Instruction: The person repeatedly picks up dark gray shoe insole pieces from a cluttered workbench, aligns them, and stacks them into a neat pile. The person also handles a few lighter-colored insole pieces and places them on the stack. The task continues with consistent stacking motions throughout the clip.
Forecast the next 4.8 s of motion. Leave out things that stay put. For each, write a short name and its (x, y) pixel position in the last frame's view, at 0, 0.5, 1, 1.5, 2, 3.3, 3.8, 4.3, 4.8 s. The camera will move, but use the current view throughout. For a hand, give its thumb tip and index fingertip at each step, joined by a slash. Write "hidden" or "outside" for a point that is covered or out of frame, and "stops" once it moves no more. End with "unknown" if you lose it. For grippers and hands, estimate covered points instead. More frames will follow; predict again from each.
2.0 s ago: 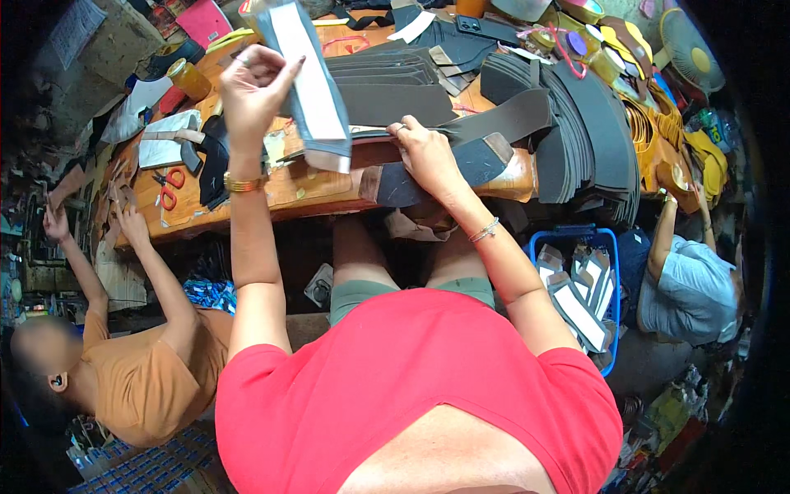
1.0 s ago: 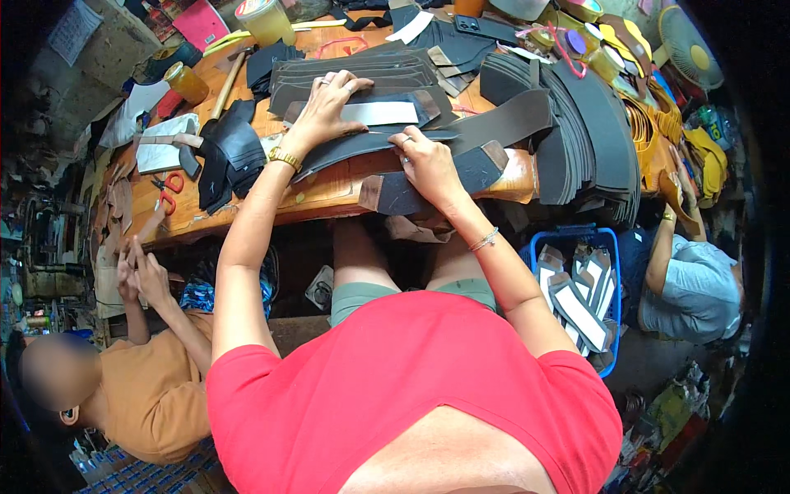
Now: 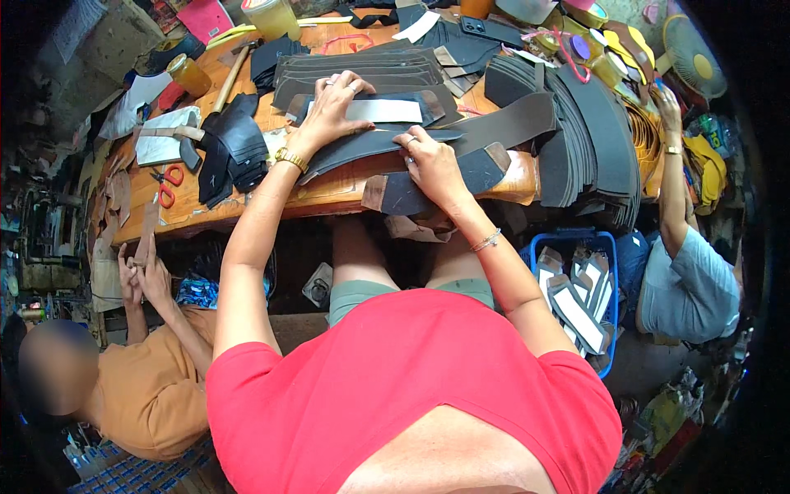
dark insole with white strip: (373, 111) (373, 112) (375, 112) (373, 110) (360, 100) (358, 113) stops
dark insole with white strip and tan ends: (437, 180) (437, 180) (437, 180) (437, 180) (437, 180) (484, 130) (482, 129) (487, 164) (503, 198)
plain dark gray insole: (373, 143) (371, 145) (375, 146) (363, 136) (354, 112) hidden hidden hidden hidden
plain gray-brown insole: (500, 126) (500, 126) (500, 126) (500, 126) (500, 126) (546, 110) (542, 109) (527, 117) (507, 143)
left hand: (370, 123)/(375, 85) (374, 124)/(375, 94) (373, 127)/(380, 104) (372, 99)/(386, 78) (349, 96)/(348, 59) (471, 130)/(459, 120) (456, 133)/(449, 127) (449, 160)/(445, 151) (459, 190)/(460, 186)
right hand: (408, 154)/(399, 141) (410, 155)/(399, 143) (410, 157)/(400, 143) (404, 139)/(398, 127) (383, 98)/(383, 81) (563, 94)/(562, 87) (548, 99)/(552, 84) (571, 100)/(573, 75) (533, 109)/(531, 74)

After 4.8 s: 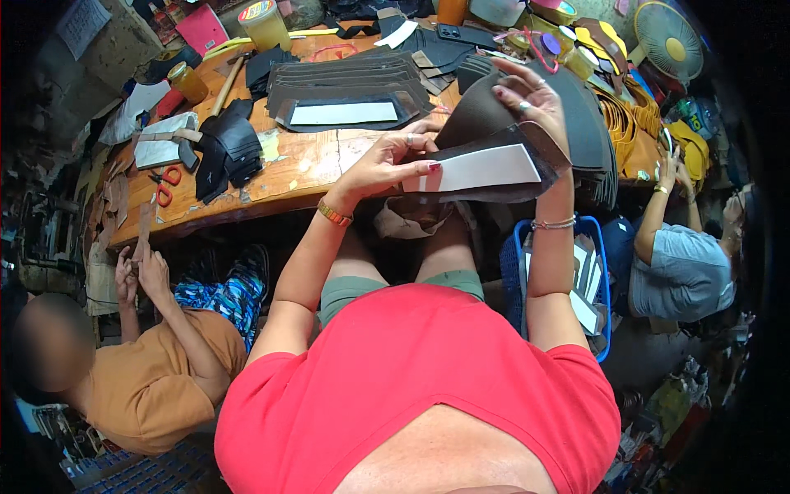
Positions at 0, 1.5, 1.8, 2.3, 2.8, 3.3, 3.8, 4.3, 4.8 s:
dark insole with white strip and tan ends: (475, 169) (365, 144) (388, 143) (388, 157) (387, 158) (383, 157) (393, 136) (394, 151) (348, 111)
plain gray-brown insole: (473, 117) (410, 131) (410, 131) (410, 131) (410, 131) (410, 131) (410, 131) (390, 133) (348, 92)
left hand: (436, 168)/(437, 165) (322, 167)/(321, 162) (355, 159)/(361, 146) (373, 183)/(373, 156) (353, 180)/(348, 150) (327, 177)/(322, 152) (326, 130)/(327, 131) (349, 163)/(324, 138) (291, 116)/(274, 94)
right hand: (497, 91)/(494, 61) (417, 140)/(419, 127) (454, 183)/(456, 180) (452, 223)/(447, 213) (455, 194)/(457, 172) (454, 173)/(448, 159) (455, 113)/(459, 119) (443, 145)/(457, 127) (411, 105)/(415, 86)

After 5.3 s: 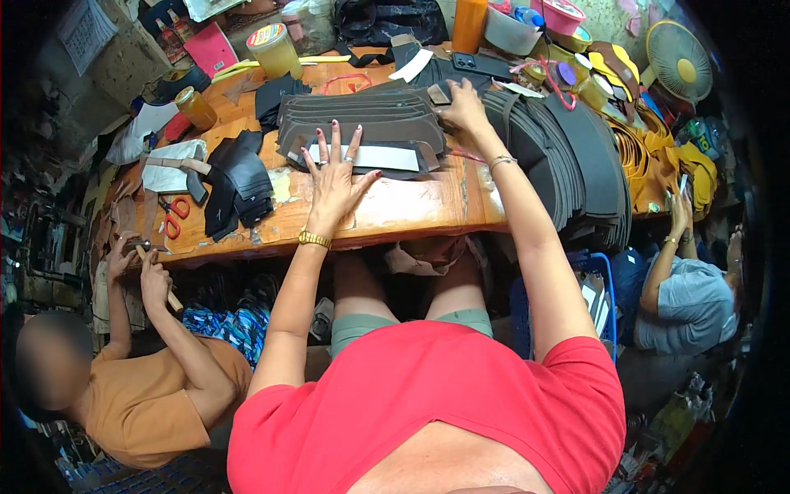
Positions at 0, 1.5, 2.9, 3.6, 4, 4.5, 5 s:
bundle of white-striped insoles: (454, 84) (488, 56) (406, 197) (489, 165) (485, 158) (495, 177) (495, 177)
right hand: (435, 108)/(449, 80) (514, 52)/(510, 49) (423, 270)/(471, 179) (488, 208)/(512, 161) (481, 186)/(501, 147) (548, 150)/(567, 129) (581, 146)/(608, 143)

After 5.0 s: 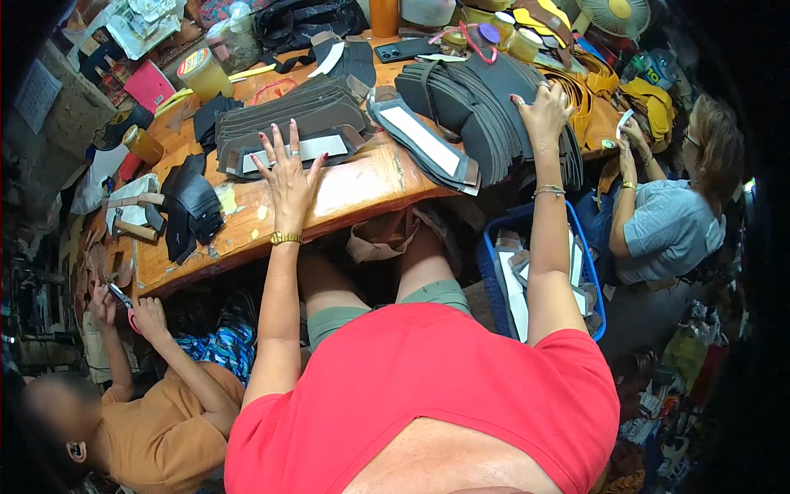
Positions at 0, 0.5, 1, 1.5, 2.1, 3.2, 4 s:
bunch of plain dark gray insoles: (537, 111) (541, 91) (327, 157) (310, 215) (277, 248) (290, 255) (189, 205)
plain dark gray insole: hidden hidden hidden hidden (218, 201) (232, 188) (232, 188)
dark insole with white strip: hidden hidden hidden hidden hidden (427, 130) (304, 160)
right hand: (514, 97)/(541, 88) (545, 83)/(563, 75) (398, 214)/(386, 185) (338, 214)/(342, 201) (282, 148)/(277, 145) (417, 123)/(418, 99) (297, 154)/(284, 142)

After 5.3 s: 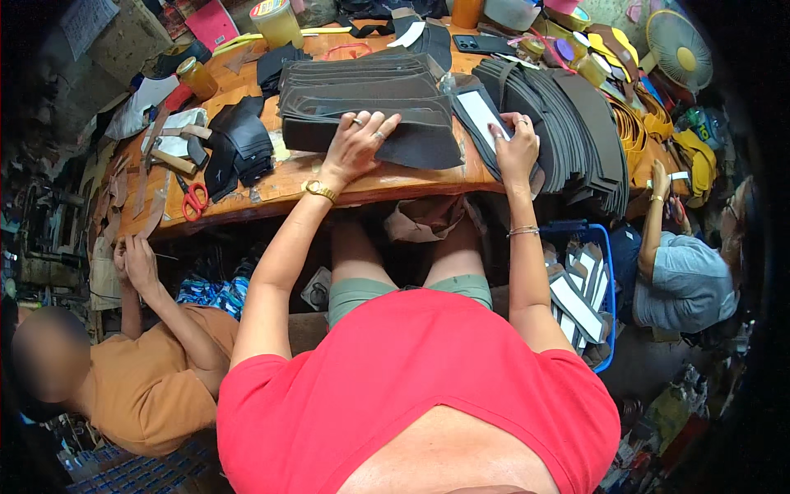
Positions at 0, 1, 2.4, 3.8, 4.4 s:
bunch of plain dark gray insoles: (377, 140) (297, 188) (341, 164) (331, 130) (378, 141)
dark insole with white strip: (489, 127) (369, 131) (390, 135) hidden hidden
dark insole with white strip: hidden (488, 133) (488, 124) (407, 135) (341, 119)
left hand: (376, 159)/(398, 116) (242, 166)/(290, 136) (344, 167)/(355, 157) (369, 172)/(327, 101) (410, 166)/(404, 114)
right hand: (493, 125)/(504, 120) (380, 121)/(372, 116) (485, 131)/(498, 110) (374, 118)/(379, 106) (479, 120)/(495, 116)

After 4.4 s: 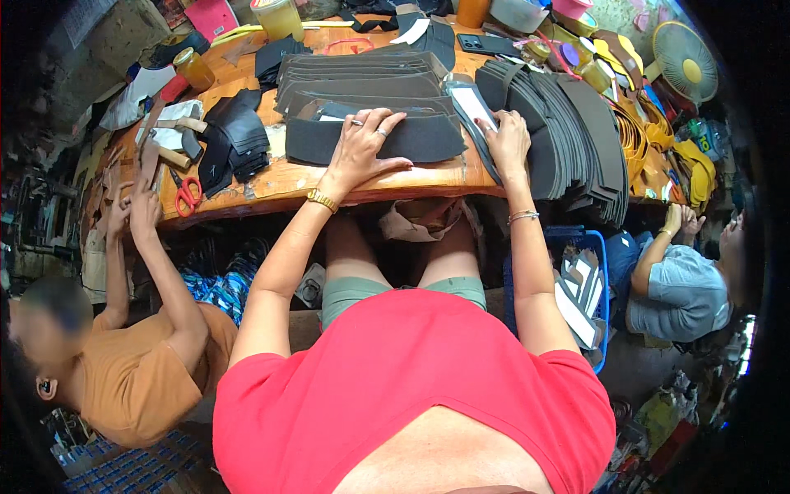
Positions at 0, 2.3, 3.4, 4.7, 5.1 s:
bunch of plain dark gray insoles: (377, 140) (374, 150) (371, 119) stops
dark insole with white strip: (481, 119) (340, 121) hidden hidden hidden
dark insole with white strip: hidden (478, 126) (371, 130) (378, 138) (377, 140)
left hand: (408, 165)/(404, 113) (387, 173)/(371, 124) (295, 141)/(271, 110) (437, 132)/(433, 83) (425, 128)/(416, 86)
right hand: (480, 121)/(496, 116) (470, 134)/(486, 119) (389, 131)/(372, 113) (474, 133)/(488, 115) (421, 43)/(441, 38)

